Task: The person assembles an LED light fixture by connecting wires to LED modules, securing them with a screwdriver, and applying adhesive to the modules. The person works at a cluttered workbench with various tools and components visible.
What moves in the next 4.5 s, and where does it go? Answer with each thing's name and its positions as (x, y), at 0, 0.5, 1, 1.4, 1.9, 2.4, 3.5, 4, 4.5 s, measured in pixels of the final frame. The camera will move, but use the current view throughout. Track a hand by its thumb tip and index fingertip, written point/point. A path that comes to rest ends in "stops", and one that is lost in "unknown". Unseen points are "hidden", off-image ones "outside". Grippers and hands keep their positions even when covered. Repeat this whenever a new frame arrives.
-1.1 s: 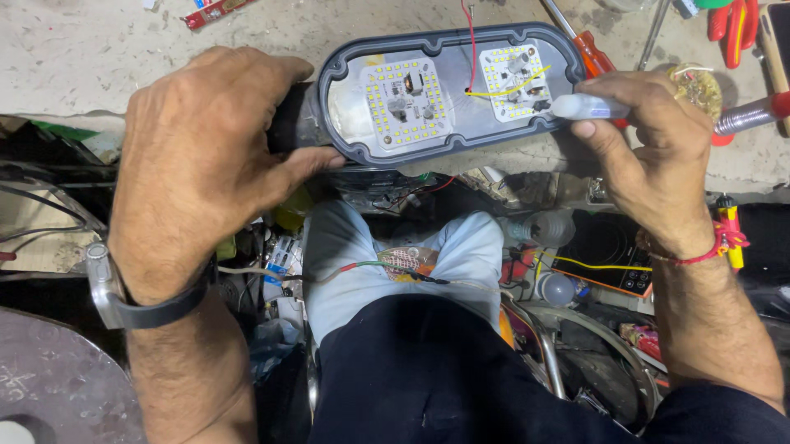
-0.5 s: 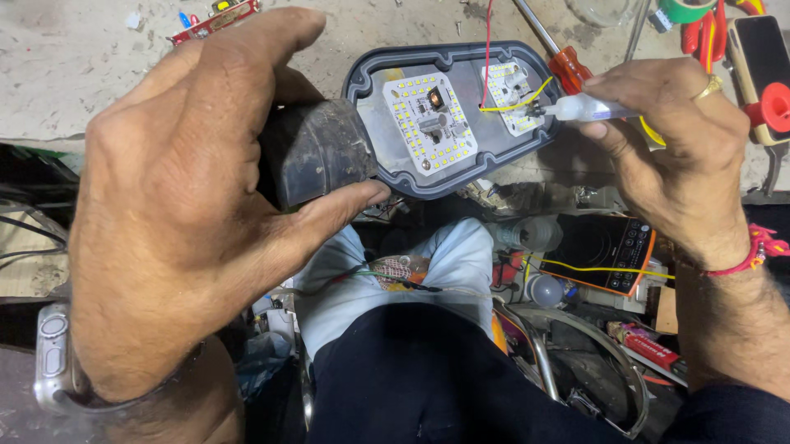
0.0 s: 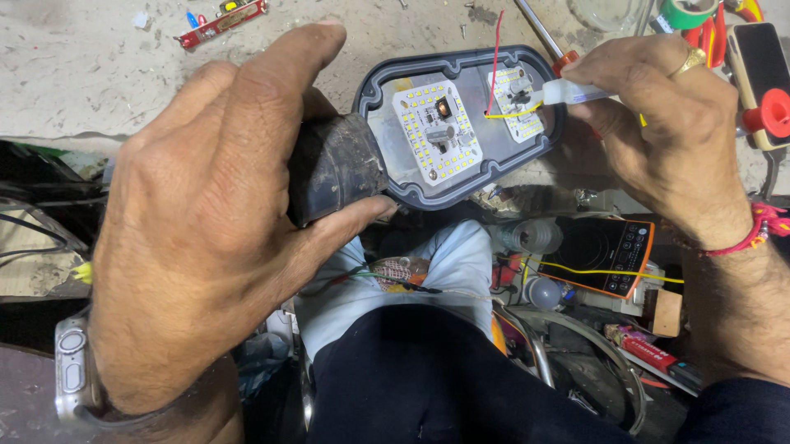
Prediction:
small white glue bottle: (576, 91) (575, 89) (574, 88) (576, 90) (597, 112) (589, 118) stops
left hand: (384, 223)/(328, 30) (387, 230)/(326, 35) (386, 230)/(323, 38) (383, 229)/(323, 34) (377, 218)/(322, 31) (381, 219)/(332, 22) (380, 222)/(332, 11) (378, 223)/(333, 16) (381, 223)/(334, 20)
right hand: (586, 105)/(586, 85) (589, 100)/(587, 83) (586, 98)/(590, 86) (592, 100)/(591, 87) (599, 121)/(609, 106) (596, 126)/(597, 113) stops

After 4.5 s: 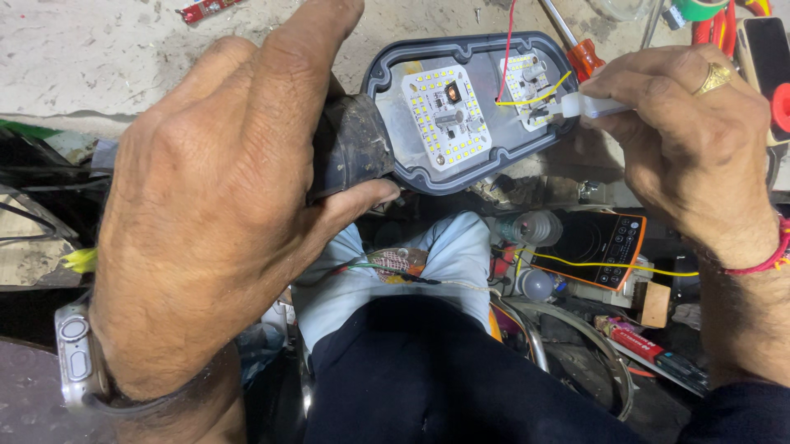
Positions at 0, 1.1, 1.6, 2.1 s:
grey oval LED light fixture: (452, 116) (516, 106) stops
small white glue bottle: (594, 105) (682, 24) hidden hidden
left hand: (389, 212)/outside (375, 204)/(334, 43) (502, 202)/(540, 85) (499, 183)/(654, 8)
right hand: (608, 111)/(609, 105) (673, 53)/(709, 30) unknown

